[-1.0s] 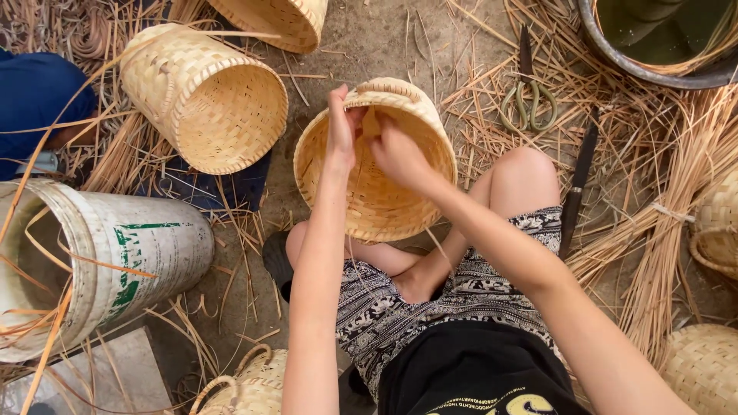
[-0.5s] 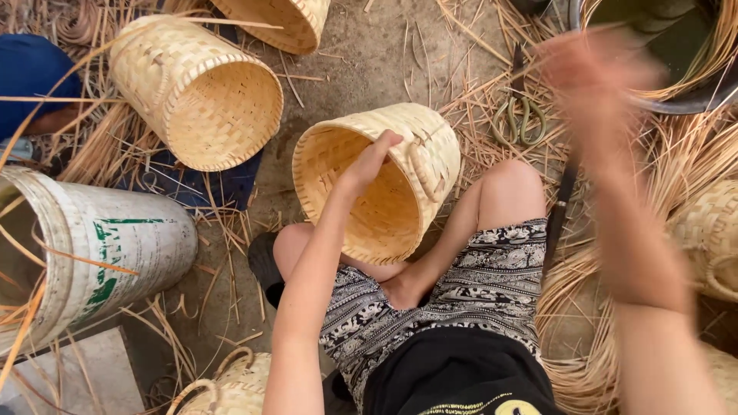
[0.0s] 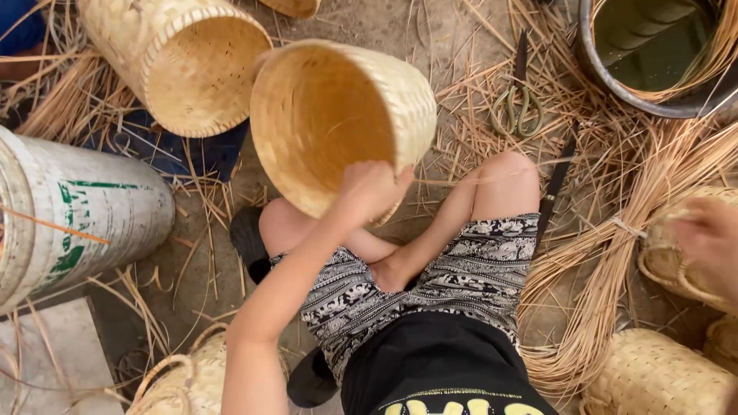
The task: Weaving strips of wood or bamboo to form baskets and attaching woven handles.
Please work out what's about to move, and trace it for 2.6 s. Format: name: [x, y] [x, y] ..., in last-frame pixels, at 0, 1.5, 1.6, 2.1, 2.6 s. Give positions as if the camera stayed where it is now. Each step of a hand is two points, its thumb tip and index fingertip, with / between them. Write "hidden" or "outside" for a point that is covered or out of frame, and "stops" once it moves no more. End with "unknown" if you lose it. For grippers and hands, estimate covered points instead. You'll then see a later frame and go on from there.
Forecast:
woven bamboo basket: [341, 127] [406, 145] [400, 143] [358, 147] [384, 172]
long thin bamboo strip: hidden [497, 179] [499, 174] [412, 184] hidden
left hand: [410, 174]/[398, 182] [441, 221]/[428, 196] [442, 217]/[430, 193] [385, 179]/[386, 176] [363, 174]/[374, 184]

